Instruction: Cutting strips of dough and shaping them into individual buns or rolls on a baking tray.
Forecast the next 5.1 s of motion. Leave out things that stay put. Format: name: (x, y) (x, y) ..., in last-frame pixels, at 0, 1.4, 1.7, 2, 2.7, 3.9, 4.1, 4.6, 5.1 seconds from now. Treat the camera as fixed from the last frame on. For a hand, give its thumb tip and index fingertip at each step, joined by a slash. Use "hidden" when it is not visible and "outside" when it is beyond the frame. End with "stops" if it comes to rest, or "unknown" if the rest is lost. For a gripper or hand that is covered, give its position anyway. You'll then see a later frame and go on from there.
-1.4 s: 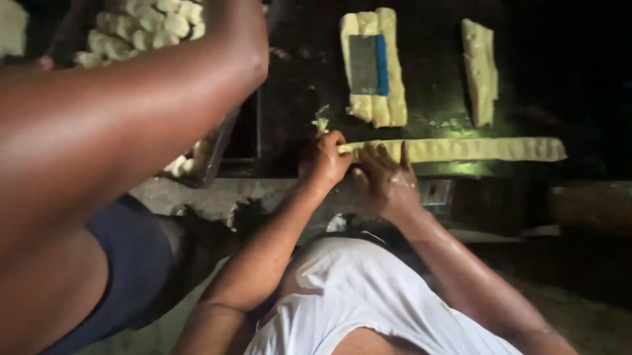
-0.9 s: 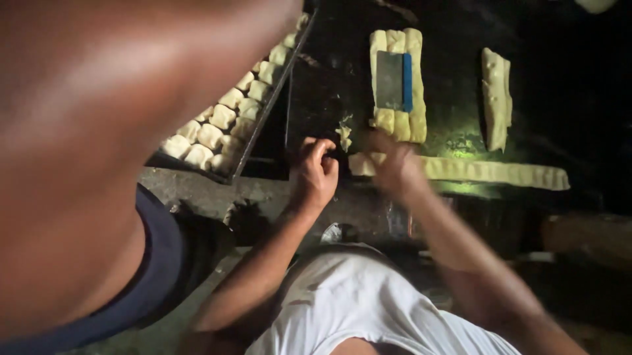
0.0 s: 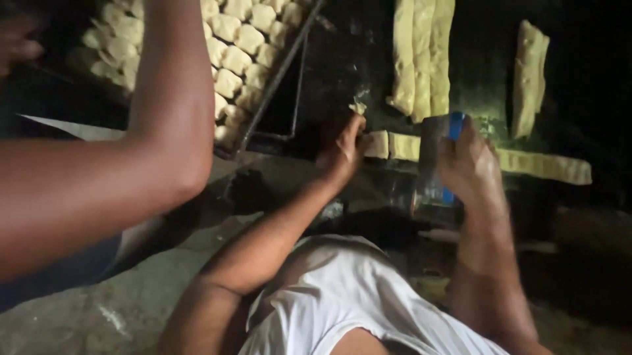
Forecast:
metal dough scraper with blue handle: (440, 153) (569, 175) (561, 91) (443, 53) stops
cut piece of dough: (375, 144) (375, 144) (375, 144) (365, 144) (297, 148) (357, 165) (362, 160) (344, 156) (347, 170)
small dough scrap: (358, 108) (358, 108) (358, 108) (358, 108) (324, 115) hidden hidden hidden hidden
left hand: (366, 132)/(360, 118) (354, 134)/(349, 132) (365, 140)/(358, 135) (361, 146)/(361, 133) (294, 150)/(296, 143) (351, 166)/(352, 164) (358, 170)/(341, 170) (350, 163)/(357, 144) (345, 179)/(337, 141)
right hand: (432, 138)/(444, 128) (591, 165)/(599, 161) (591, 72)/(599, 79) (420, 91)/(419, 73) (330, 129)/(328, 115) (362, 153)/(358, 143) (366, 154)/(362, 142) (355, 184)/(363, 170) (363, 175)/(352, 155)

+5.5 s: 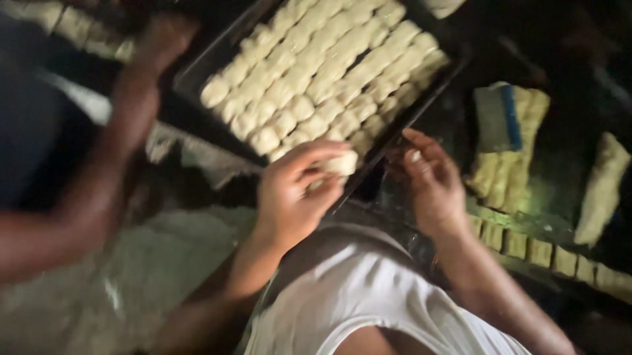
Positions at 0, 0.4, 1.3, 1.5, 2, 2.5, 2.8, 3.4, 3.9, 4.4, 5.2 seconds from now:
baking tray full of buns: (321, 81) (324, 68) outside outside outside (554, 21) stops
cut piece of dough: (338, 163) (345, 159) (326, 148) (318, 149) (316, 132) (313, 172) (310, 164) (303, 149) stops
cut piece of dough: (477, 186) (477, 186) (477, 186) (477, 186) (477, 186) (477, 186) (477, 186) (437, 196) (430, 185) (418, 172) (413, 154)
left hand: (340, 179)/(343, 152) (339, 174)/(340, 149) (326, 161)/(322, 136) (317, 163)/(313, 140) (317, 141)/(314, 123) (314, 169)/(317, 163) (310, 167)/(315, 156) (417, 199)/(416, 190) (398, 190)/(403, 176) (391, 177)/(396, 164) (401, 152)/(402, 138)
right hand: (408, 153)/(404, 138) (366, 141)/(378, 130) (617, 17)/(611, 19) outside (529, 60)/(532, 55) (528, 154)/(535, 141) (485, 203)/(484, 196) (447, 211)/(448, 206) (563, 191)/(573, 175) outside (410, 203)/(401, 189)

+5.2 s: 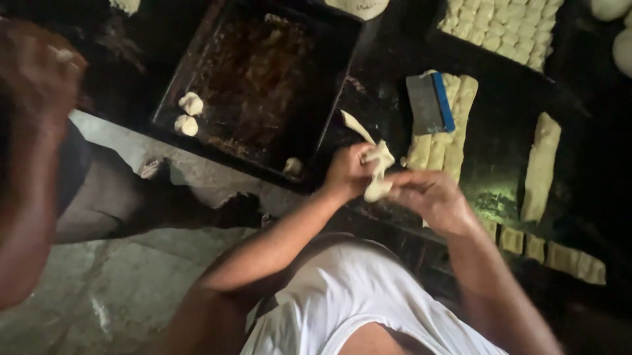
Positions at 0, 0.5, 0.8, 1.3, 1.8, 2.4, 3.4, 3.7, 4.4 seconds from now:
cut piece of dough: (378, 161) (387, 171) (386, 191) (375, 199) (350, 193) (347, 180) hidden hidden (289, 152)
cut piece of dough: (433, 212) (433, 212) (433, 212) (433, 212) (433, 212) (433, 212) (433, 212) (433, 212) (355, 179)
left hand: (374, 162)/(374, 149) (390, 175)/(395, 170) (383, 181)/(387, 172) (357, 201)/(348, 200) (345, 199)/(332, 179) (346, 189)/(353, 172) (300, 162)/(304, 157) (307, 156)/(319, 150) (356, 185)/(356, 173)
right hand: (382, 208)/(374, 195) (395, 182)/(401, 171) (389, 206)/(394, 195) (405, 203)/(408, 194) (382, 178)/(386, 169) (358, 203)/(360, 189) (369, 140)/(364, 128) (476, 184)/(473, 175) (376, 211)/(375, 194)

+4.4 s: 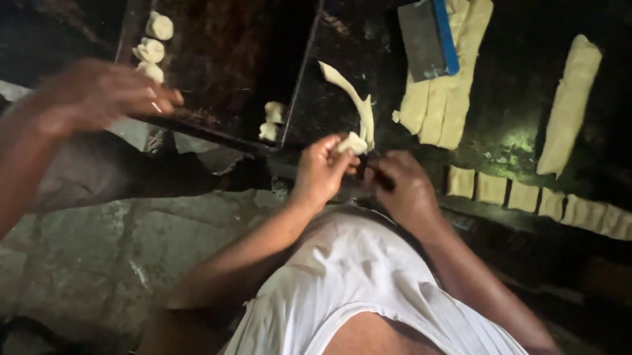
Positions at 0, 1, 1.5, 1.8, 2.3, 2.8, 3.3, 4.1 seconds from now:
cut piece of dough: (351, 145) (390, 139) (389, 153) (400, 149) (356, 142) (295, 119) (304, 105) (270, 99)
cut piece of dough: (460, 181) hidden hidden hidden hidden hidden hidden (434, 191)
left hand: (352, 151)/(353, 139) (396, 159)/(397, 142) (392, 144)/(397, 137) (398, 166)/(382, 163) (360, 151)/(372, 138) (288, 119)/(269, 77) (297, 102)/(309, 94) (384, 182)/(386, 158)
right hand: (373, 180)/(372, 162) (404, 131)/(420, 119) (403, 168)/(403, 158) (408, 149)/(401, 130) (368, 172)/(372, 152) (308, 121)/(310, 105) (395, 94)/(384, 84) (439, 198)/(442, 194)

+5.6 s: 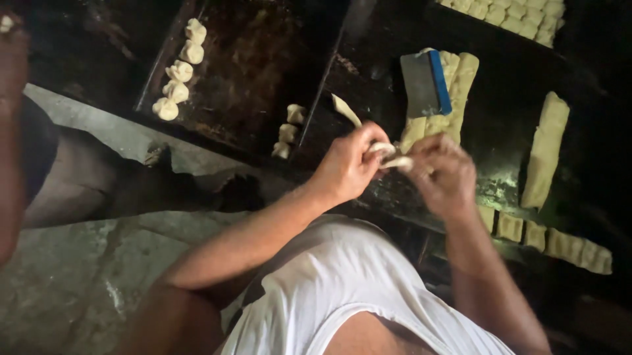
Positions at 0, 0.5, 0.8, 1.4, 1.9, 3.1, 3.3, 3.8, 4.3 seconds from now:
cut piece of dough: (389, 156) (386, 160) (358, 150) (320, 103) (329, 105) (324, 99) stops
cut piece of dough: hidden hidden hidden hidden hidden (478, 216) (445, 214) (374, 101) (403, 142)
left hand: (383, 149)/(380, 139) (386, 175)/(393, 161) (353, 149)/(361, 138) (291, 99)/(289, 81) (331, 99)/(336, 93) (341, 91)/(340, 81) (410, 201)/(410, 177) (373, 108)/(366, 93) (409, 155)/(414, 143)
right hand: (398, 168)/(408, 166) (385, 162)/(398, 150) (369, 157)/(368, 153) (338, 96)/(342, 98) (423, 145)/(421, 133) (494, 221)/(497, 219) (460, 220)/(464, 217) (385, 148)/(374, 128) (411, 137)/(421, 122)

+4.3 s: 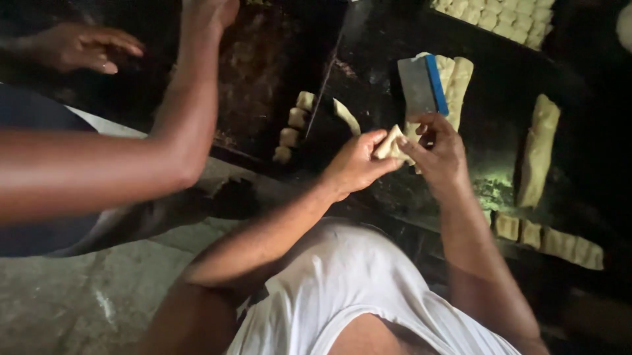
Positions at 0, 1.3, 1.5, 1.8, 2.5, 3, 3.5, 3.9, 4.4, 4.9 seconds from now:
cut piece of dough: (393, 145) (376, 151) (363, 151) (339, 90) (335, 86) (321, 80) (307, 75) stops
cut piece of dough: (507, 227) (507, 227) (507, 227) (508, 229) (511, 235) (514, 238) (403, 195) (341, 94) (399, 139) (402, 159)
left hand: (399, 158)/(403, 146) (378, 160)/(380, 142) (364, 159)/(366, 150) (324, 113)/(310, 74) (334, 82)/(339, 77) (325, 72)/(325, 69) (406, 201)/(403, 185) (343, 104)/(328, 83) (397, 157)/(405, 152) (399, 150)/(410, 149)
right hand: (401, 140)/(411, 125) (392, 174)/(389, 165) (370, 151)/(366, 120) (342, 86)/(347, 78) (461, 148)/(460, 141) (541, 227)/(541, 215) (422, 202)/(419, 189) (351, 128)/(343, 112) (407, 135)/(414, 128) (402, 184)/(414, 161)

